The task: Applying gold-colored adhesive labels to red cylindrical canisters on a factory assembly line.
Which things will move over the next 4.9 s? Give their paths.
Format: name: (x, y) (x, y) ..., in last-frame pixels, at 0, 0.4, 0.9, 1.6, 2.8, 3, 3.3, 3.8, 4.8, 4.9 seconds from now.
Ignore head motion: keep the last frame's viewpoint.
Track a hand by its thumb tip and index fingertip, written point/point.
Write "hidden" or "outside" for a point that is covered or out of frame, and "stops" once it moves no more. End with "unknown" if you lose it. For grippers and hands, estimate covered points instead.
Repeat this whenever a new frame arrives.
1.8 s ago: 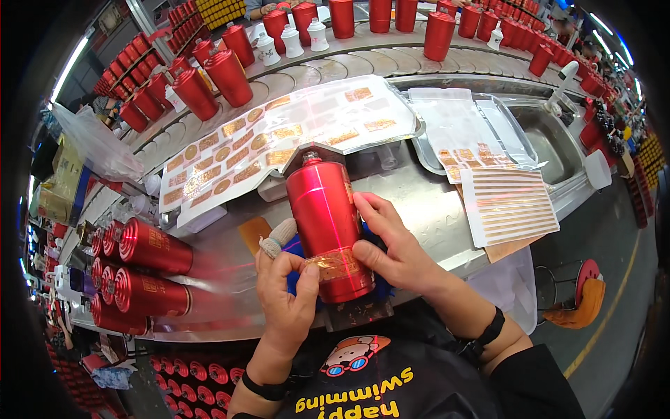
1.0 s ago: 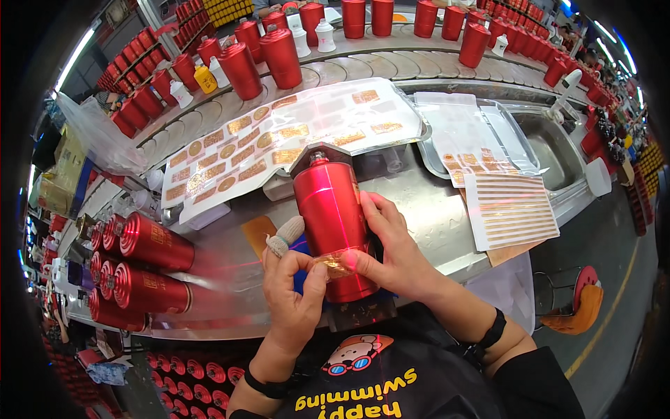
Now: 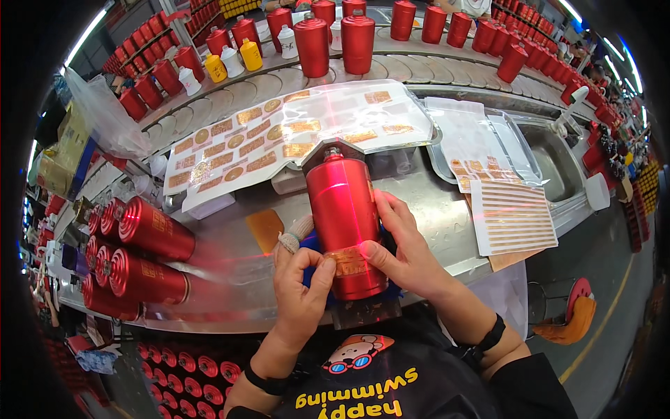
rectangular gold label: (347, 261) (345, 261) (361, 258) hidden hidden hidden hidden hidden hidden hidden
dark green scraper: hidden hidden hidden hidden (406, 250) (406, 253) (403, 258) (407, 253) (389, 236) (372, 269)
left hand: (329, 262)/(323, 271) (326, 266)/(321, 270) (370, 297)/(348, 254) (363, 291)/(336, 251) (357, 296)/(309, 245) (355, 297)/(311, 244) (357, 298)/(312, 244) (356, 297)/(311, 243) (350, 291)/(307, 226) (358, 299)/(312, 239)
right hand: (357, 250)/(377, 193) (358, 255)/(377, 193) (376, 236)/(377, 196) (377, 237)/(378, 195) (406, 239)/(401, 221) (405, 245)/(399, 227) (402, 250)/(395, 233) (404, 247)/(397, 230) (389, 254)/(388, 229) (386, 281)/(372, 263)

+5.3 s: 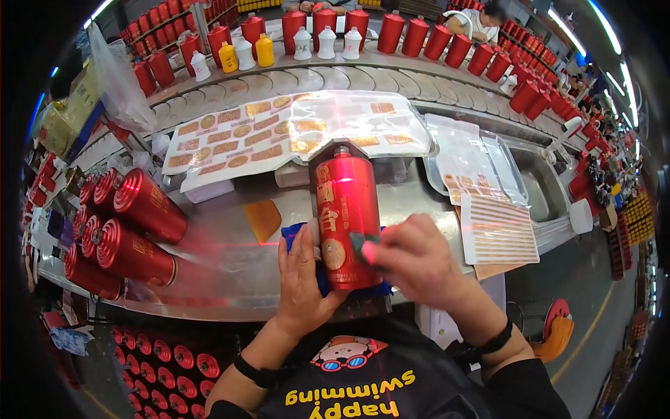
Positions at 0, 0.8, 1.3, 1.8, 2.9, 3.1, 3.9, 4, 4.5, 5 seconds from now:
rectangular gold label: hidden (328, 254) (343, 251) (345, 252) (363, 247) (364, 248) (330, 252) (329, 251) (326, 250) hidden
dark green scraper: (362, 246) (366, 249) (384, 212) (358, 243) (357, 291) (339, 280) (408, 263) (369, 279) (388, 276) (406, 277)
left hand: (352, 286)/(306, 232) (354, 289)/(308, 229) (351, 290)/(304, 231) (360, 287)/(313, 227) (360, 285)/(321, 228) (358, 283)/(321, 228) (358, 291)/(314, 228) (358, 291)/(314, 227) (342, 269)/(317, 224) (353, 283)/(377, 270)
right hand: (380, 274)/(371, 256) (379, 270)/(378, 250) (371, 222)/(373, 205) (375, 268)/(364, 248) (373, 296)/(354, 275) (363, 304)/(344, 291) (394, 271)/(397, 252) (386, 295)/(375, 283) (386, 272)/(385, 265) (403, 270)/(402, 263)

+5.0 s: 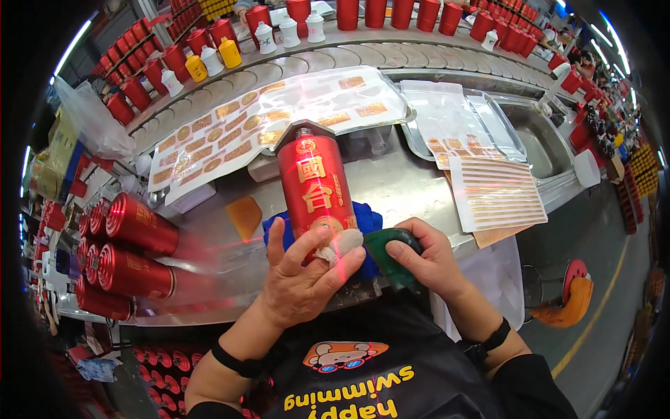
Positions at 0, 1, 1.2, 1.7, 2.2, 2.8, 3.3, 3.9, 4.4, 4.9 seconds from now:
rectangular gold label: hidden hidden hidden hidden hidden hidden (312, 233) (328, 232) stops
dark green scraper: (393, 256) (418, 233) hidden hidden hidden hidden hidden hidden hidden hidden
thin gold strip: hidden hidden (498, 227) (485, 230) (477, 233) (478, 236) (397, 268) (348, 278) (342, 270) (344, 267)
left hand: (336, 269)/(356, 253) (294, 291)/(292, 269) (287, 289)/(278, 261) (288, 282)/(266, 250) (291, 281)/(268, 249) (298, 278)/(269, 246) (321, 284)/(295, 246) (342, 282)/(334, 272) (316, 278)/(309, 276) (313, 276)/(307, 274)
right hand: (387, 248)/(387, 241) (420, 249)/(418, 221) (509, 232)/(501, 216) (487, 238)/(488, 226) (484, 246)/(487, 234) (492, 246)/(496, 241) (421, 263)/(426, 259) (356, 277)/(361, 267) (366, 265)/(375, 259) (368, 261)/(378, 254)

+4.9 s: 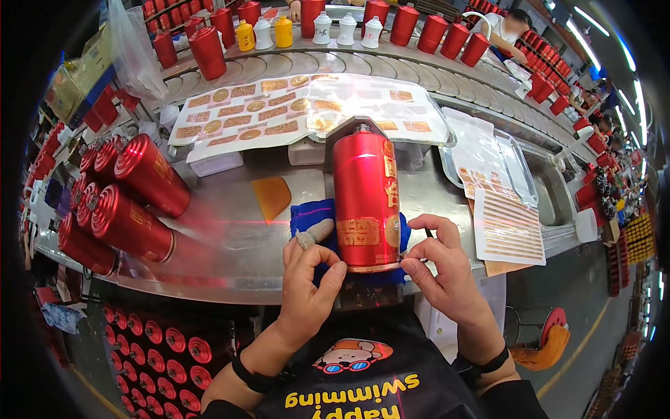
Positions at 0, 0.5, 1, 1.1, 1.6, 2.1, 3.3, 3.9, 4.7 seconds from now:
rectangular gold label: (358, 231) (358, 231) (357, 231) (357, 232) (351, 231) (340, 229) hidden hidden hidden
thin gold strip: (374, 268) (379, 268) (381, 268) (385, 268) (394, 269) (394, 266) (385, 265) stops
left hand: (340, 271)/(331, 268) (352, 264)/(329, 245) (336, 280)/(328, 273) (343, 284)/(340, 280) (356, 295)/(368, 292) (361, 292)/(376, 290) (357, 287)/(371, 283) (362, 286)/(378, 285) (360, 288)/(377, 287)
right hand: (402, 266)/(411, 261) (406, 266)/(414, 261) (410, 265)/(414, 266) (413, 263)/(418, 271) (421, 274)/(428, 274) (417, 268)/(427, 273) (412, 264)/(421, 271) (410, 266)/(418, 271) (401, 262)/(408, 268)

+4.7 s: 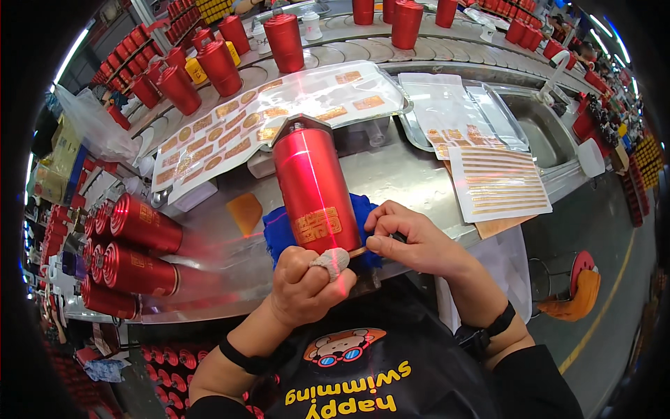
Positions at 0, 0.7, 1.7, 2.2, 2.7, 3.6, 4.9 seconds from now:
thin gold strip: (356, 252) (353, 254) (349, 256) (345, 257) (345, 256) (325, 262) (322, 262)
left hand: (335, 282)/(347, 279) (337, 278)/(343, 276) (334, 278)/(341, 276) (332, 281)/(334, 277) (327, 272)/(330, 267) (333, 259)/(311, 219) (335, 256)/(309, 218)
right hand: (368, 249)/(380, 252) (364, 252)/(374, 253) (360, 254)/(370, 253) (360, 254)/(370, 255) (359, 254)/(370, 251) (375, 253)/(360, 238) (376, 253)/(362, 240)

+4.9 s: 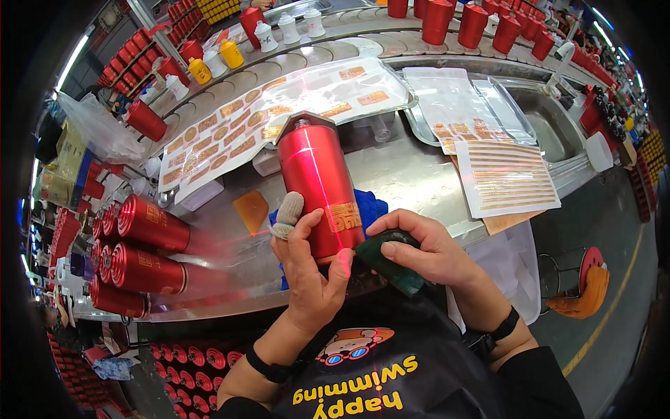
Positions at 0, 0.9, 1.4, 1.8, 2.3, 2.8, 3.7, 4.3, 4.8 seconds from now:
red cylindrical canister: (319, 192) (320, 192) (320, 191) (318, 193) (320, 192) (323, 190) (320, 197) (313, 207) (314, 207)
rectangular gold label: (343, 217) (343, 216) (339, 217) (320, 222) hidden hidden hidden hidden hidden
dark green scraper: (389, 259) (394, 240) (343, 269) (350, 266) (357, 263) (367, 261) hidden hidden hidden
thin gold strip: (329, 259) (346, 254) (332, 258) (330, 259) (331, 259) (343, 256) (336, 267) (333, 280) (335, 280)
small gold label: hidden hidden hidden hidden hidden hidden (483, 134) (483, 134) (477, 119)
left hand: (342, 252)/(315, 215) (322, 270)/(319, 250) (333, 258)/(308, 212) (337, 258)/(304, 215) (342, 260)/(299, 213) (354, 256)/(314, 202) (324, 269)/(286, 222) (316, 281)/(271, 231) unknown
right hand: (383, 249)/(368, 237) (388, 245)/(382, 227) (366, 277)/(353, 274) (378, 275)/(359, 266) (381, 271)/(366, 263) (383, 269)/(370, 257) (505, 144)/(491, 137) (494, 142)/(479, 130) (489, 124)/(477, 115)

